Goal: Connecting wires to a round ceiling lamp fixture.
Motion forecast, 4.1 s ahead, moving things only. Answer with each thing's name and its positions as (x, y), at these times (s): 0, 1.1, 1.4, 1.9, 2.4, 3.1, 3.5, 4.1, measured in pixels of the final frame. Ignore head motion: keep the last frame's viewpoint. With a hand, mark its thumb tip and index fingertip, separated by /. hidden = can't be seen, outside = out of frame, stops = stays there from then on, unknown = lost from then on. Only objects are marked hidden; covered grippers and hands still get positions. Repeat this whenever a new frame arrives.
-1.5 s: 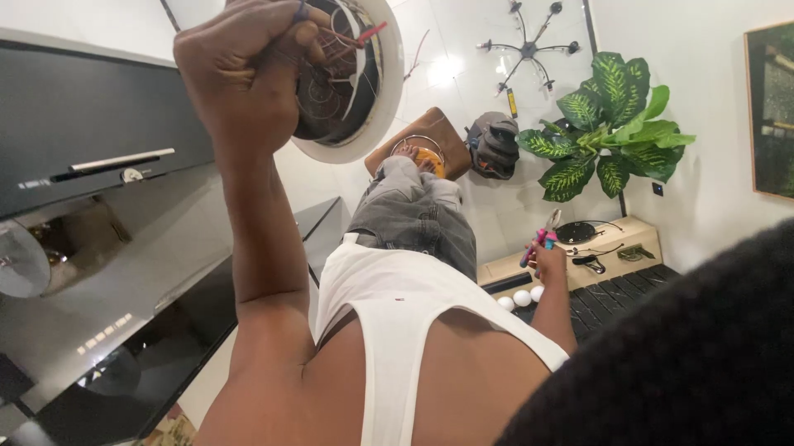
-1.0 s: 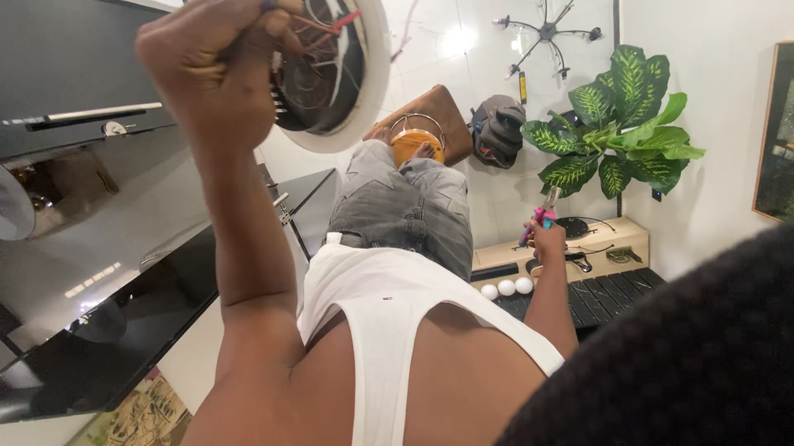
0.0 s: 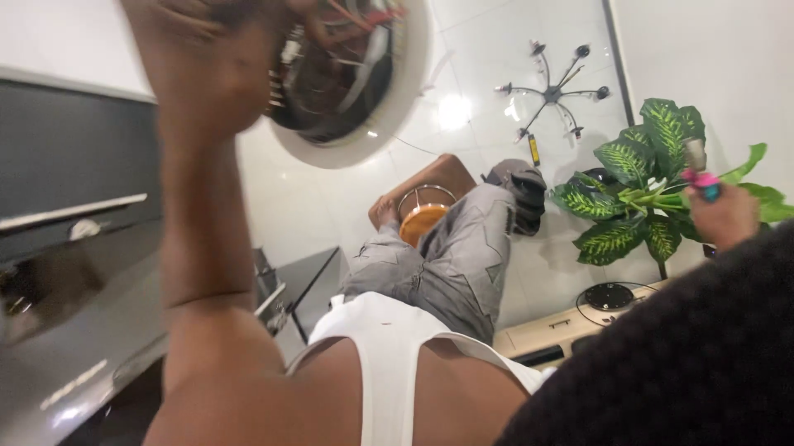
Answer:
round white-rimmed lamp fixture with wires: (341, 68) outside outside outside outside outside (630, 28) (635, 143)
pink and blue pliers: (701, 180) hidden hidden hidden (555, 43) (425, 56) (421, 92) (436, 176)
left hand: outside/(313, 8) outside outside outside outside outside (667, 44)/(657, 51) (649, 157)/(648, 162)
right hand: (678, 195)/(693, 205) (674, 57)/(666, 63) outside outside (547, 29)/(539, 32) (431, 38)/(419, 45) (430, 67)/(418, 80) (443, 155)/(432, 172)

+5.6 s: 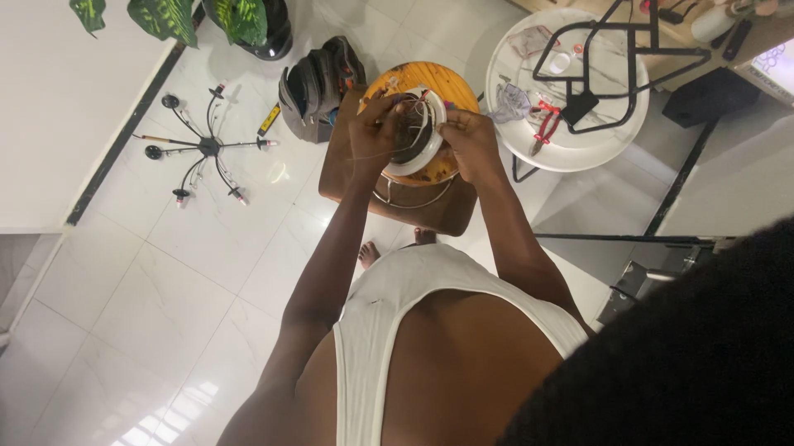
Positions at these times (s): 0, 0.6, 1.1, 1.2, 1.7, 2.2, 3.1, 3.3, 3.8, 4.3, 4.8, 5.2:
round white-rimmed lamp fixture with wires: (412, 131) (410, 102) (393, 95) (388, 94) (381, 91) (381, 95) (383, 93) (384, 95) (355, 91) (352, 98) (344, 99) (341, 95)
left hand: (402, 104)/(403, 96) (369, 131)/(370, 122) (351, 108)/(357, 83) (343, 104)/(358, 83) (337, 103)/(357, 90) (337, 107)/(355, 93) (341, 108)/(352, 91) (347, 112)/(359, 97) (318, 115)/(333, 100) (316, 124)/(332, 109) (309, 125)/(325, 105) (307, 123)/(319, 104)
right hand: (438, 124)/(434, 117) (449, 117)/(445, 100) (439, 106)/(431, 86) (435, 102)/(428, 83) (420, 134)/(416, 120) (473, 110)/(472, 114) (465, 122)/(464, 123) (475, 129)/(475, 128) (460, 212)/(454, 211) (405, 128)/(413, 112) (447, 143)/(450, 145) (479, 240)/(483, 244)

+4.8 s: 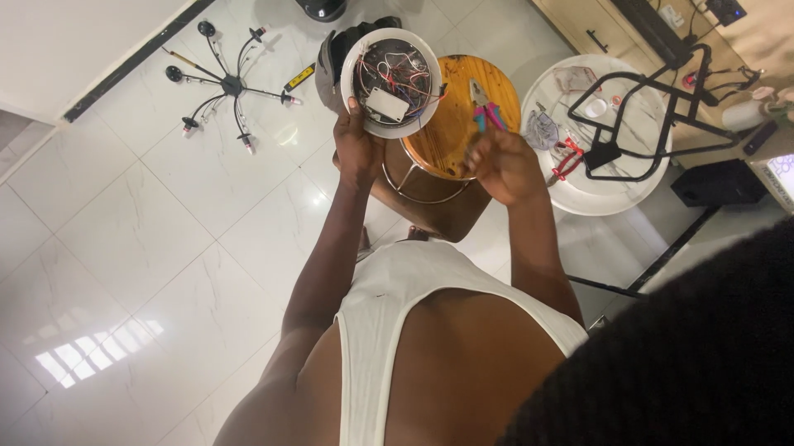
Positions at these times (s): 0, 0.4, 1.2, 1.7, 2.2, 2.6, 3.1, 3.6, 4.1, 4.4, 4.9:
round white-rimmed lamp fixture with wires: (391, 83) (389, 78) (420, 97) (426, 103) (379, 97) (396, 102) (402, 95) (402, 97) (404, 103) stops
left hand: (350, 100)/(369, 85) (350, 98)/(365, 82) (380, 107)/(392, 92) (385, 114)/(401, 103) (340, 111)/(355, 98) (355, 111)/(370, 101) (366, 107)/(381, 97) (369, 111)/(385, 102) (375, 118)/(390, 118) (369, 120)/(383, 118) (389, 132)/(387, 120)
right hand: (487, 148)/(489, 150) (490, 250)/(493, 255) (487, 92)/(491, 96) (504, 96)/(507, 102) (564, 118)/(567, 119) (481, 155)/(480, 150) (464, 125)/(472, 109) (432, 129)/(438, 119) (439, 122)/(438, 121) (437, 125)/(436, 120) (429, 129)/(430, 126)

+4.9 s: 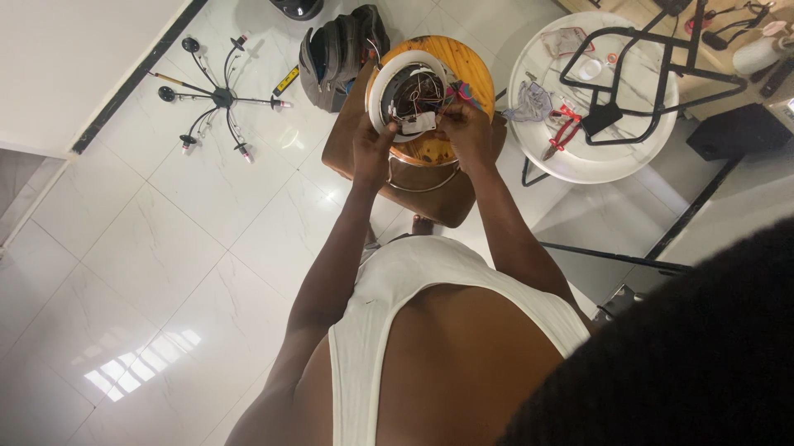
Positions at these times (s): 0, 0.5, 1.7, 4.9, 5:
round white-rimmed lamp fixture with wires: (411, 95) (409, 98) (415, 69) outside outside
left hand: (394, 124)/(391, 112) (395, 129)/(390, 114) (372, 95)/(386, 79) unknown
right hand: (436, 116)/(437, 113) (436, 116)/(438, 112) (472, 68)/(467, 60) outside outside

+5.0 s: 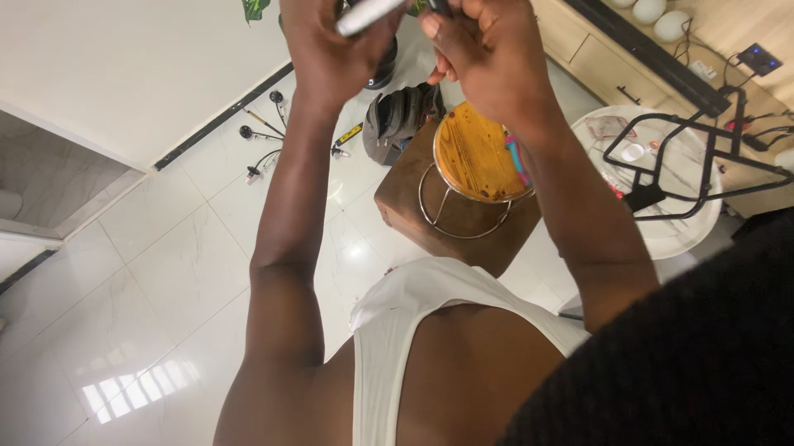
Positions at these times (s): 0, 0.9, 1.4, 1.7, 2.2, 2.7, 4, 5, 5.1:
round white-rimmed lamp fixture with wires: (375, 12) (468, 50) (473, 65) (460, 76) (420, 118) (256, 275) outside outside outside
left hand: outside (424, 98)/(418, 86) (421, 141)/(424, 108) (365, 98)/(354, 66) (372, 140)/(376, 117) (251, 296)/(244, 285) outside outside outside
right hand: (429, 21)/(422, 26) (455, 94)/(467, 84) (451, 104)/(458, 94) (453, 119)/(458, 106) (425, 152)/(428, 136) (333, 223)/(323, 210) outside outside outside

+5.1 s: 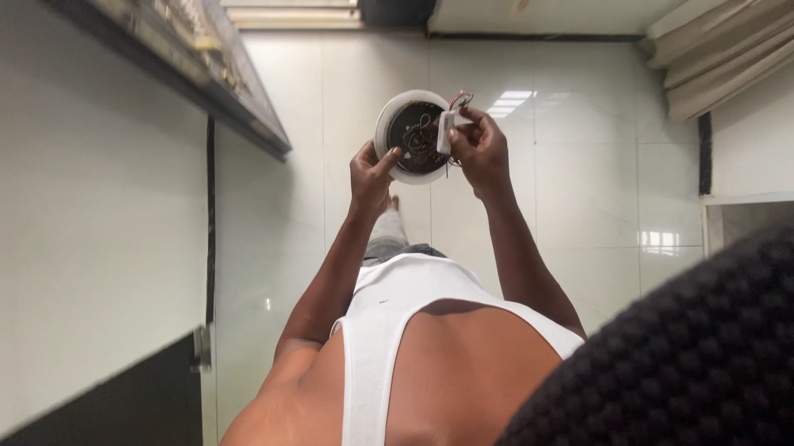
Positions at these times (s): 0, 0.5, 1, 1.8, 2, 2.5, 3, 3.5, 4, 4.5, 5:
round white-rimmed lamp fixture with wires: (416, 136) (438, 60) (544, 160) outside outside outside (598, 279) (531, 131) (516, 31) (526, 39) (517, 38)
left hand: (400, 151)/(401, 140) (421, 80)/(420, 65) (532, 160)/(536, 154) outside outside outside/(647, 436) (586, 295)/(595, 270) (513, 146)/(523, 129) (509, 58)/(518, 41) (510, 69)/(528, 35) (484, 45)/(473, 12)
right hand: (455, 133)/(461, 113) (448, 86)/(469, 63) (534, 178)/(558, 171) outside outside (605, 435)/outside (576, 283)/(586, 280) (519, 137)/(516, 135) (536, 71)/(544, 43) (563, 39)/(543, 37) (558, 39)/(543, 30)

